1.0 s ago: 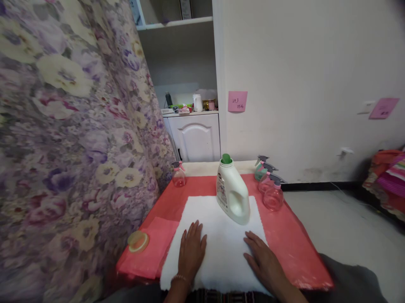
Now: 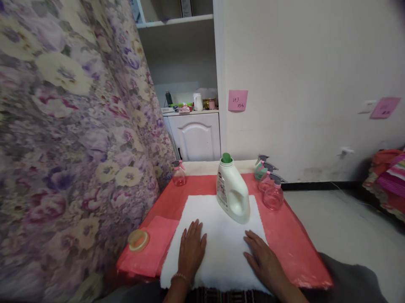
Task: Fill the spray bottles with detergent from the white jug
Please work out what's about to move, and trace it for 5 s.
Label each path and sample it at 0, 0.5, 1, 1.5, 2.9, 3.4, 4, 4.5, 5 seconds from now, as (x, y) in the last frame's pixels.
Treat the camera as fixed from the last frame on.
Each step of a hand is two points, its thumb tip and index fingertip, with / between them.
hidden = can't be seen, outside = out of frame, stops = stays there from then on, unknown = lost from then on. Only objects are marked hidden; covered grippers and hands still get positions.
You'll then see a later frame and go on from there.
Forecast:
clear pink spray bottle body: (180, 178) (180, 178) (180, 178) (180, 178) hidden hidden (203, 219) (210, 239) (209, 241)
grey and pink trigger spray head: (178, 163) (178, 163) (178, 163) (178, 163) hidden hidden (194, 201) (210, 217) (208, 220)

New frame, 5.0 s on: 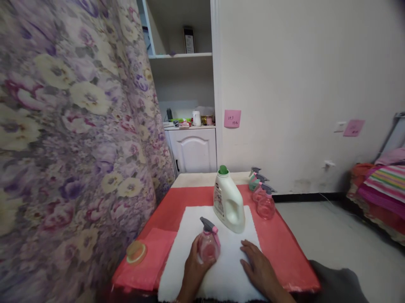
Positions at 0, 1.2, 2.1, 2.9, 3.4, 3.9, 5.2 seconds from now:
clear pink spray bottle body: (209, 247) (208, 248) (209, 248) (238, 265) (241, 284) (249, 290) hidden
grey and pink trigger spray head: (208, 226) (208, 225) (208, 225) (236, 231) (238, 244) (237, 252) (235, 246)
left hand: (212, 258)/(200, 236) (208, 255)/(199, 236) (207, 254)/(198, 237) (236, 278)/(225, 250) (224, 254)/(228, 238) (223, 264)/(234, 261) (224, 260)/(228, 254)
right hand: (245, 260)/(241, 249) (244, 260)/(240, 249) (244, 258)/(241, 247) (239, 282)/(233, 243) outside/(223, 264) outside/(224, 270) unknown

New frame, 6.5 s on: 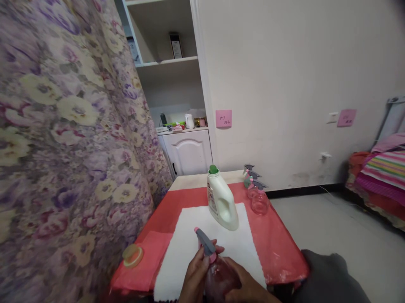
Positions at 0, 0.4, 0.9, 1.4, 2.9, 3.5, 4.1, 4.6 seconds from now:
grey and pink trigger spray head: (206, 243) (207, 240) (206, 243) (211, 241) (209, 235) (211, 237) (207, 237) (200, 234)
left hand: (209, 255)/(215, 243) (214, 250)/(215, 245) (211, 254)/(220, 252) (214, 255)/(221, 249) (207, 251)/(217, 244) (212, 251)/(223, 245) (210, 248)/(215, 241) (203, 244)/(208, 238)

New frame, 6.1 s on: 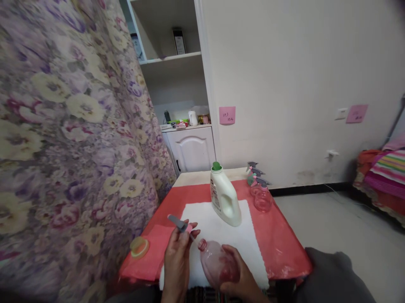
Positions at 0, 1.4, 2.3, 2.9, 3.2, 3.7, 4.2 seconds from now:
clear pink spray bottle body: (218, 266) (226, 255) (225, 253) (226, 252) (222, 250) (216, 247) (203, 231)
grey and pink trigger spray head: (180, 225) (164, 227) (163, 221) stops
left hand: (187, 231)/(187, 222) (171, 223)/(170, 224) (168, 221)/(166, 223) unknown
right hand: (224, 295)/(224, 249) (227, 270)/(231, 244) (226, 269)/(230, 244) (227, 266)/(231, 241) (225, 266)/(231, 240) (224, 269)/(229, 240) (232, 260)/(235, 244)

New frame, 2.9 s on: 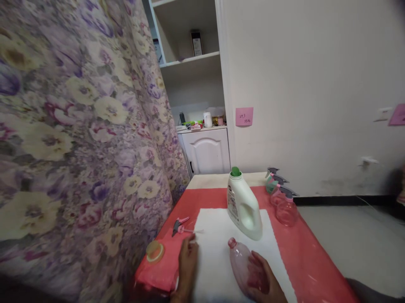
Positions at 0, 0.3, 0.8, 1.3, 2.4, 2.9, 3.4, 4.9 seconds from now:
clear pink spray bottle body: (247, 268) (244, 266) (237, 261) (220, 239) stops
right hand: (251, 286)/(253, 255) (249, 286)/(252, 254) (247, 289)/(250, 254) (253, 277)/(255, 258) stops

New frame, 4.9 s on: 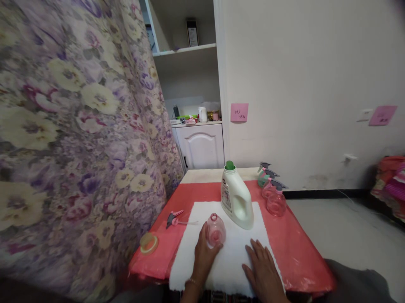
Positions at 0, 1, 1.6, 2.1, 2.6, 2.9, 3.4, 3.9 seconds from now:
white detergent jug with green spout: (236, 197) (236, 197) (236, 197) (236, 197) (234, 199) (232, 197) (253, 209) (261, 226)
left hand: (218, 244)/(206, 223) (218, 244)/(206, 223) (218, 244)/(206, 223) (217, 245)/(206, 224) (216, 246)/(206, 225) (215, 246)/(207, 225) (215, 247)/(207, 225) (213, 222)/(214, 211)
right hand: (244, 265)/(247, 247) (245, 264)/(246, 247) (248, 262)/(249, 245) (256, 217)/(258, 208) (239, 201)/(243, 206) (235, 191)/(241, 200) (251, 194)/(260, 208) (253, 216)/(261, 224)

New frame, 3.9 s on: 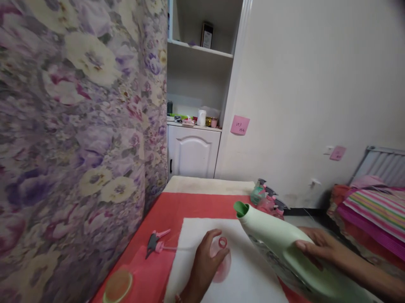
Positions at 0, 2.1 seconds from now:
left hand: (223, 249)/(223, 234) (225, 250)/(227, 241)

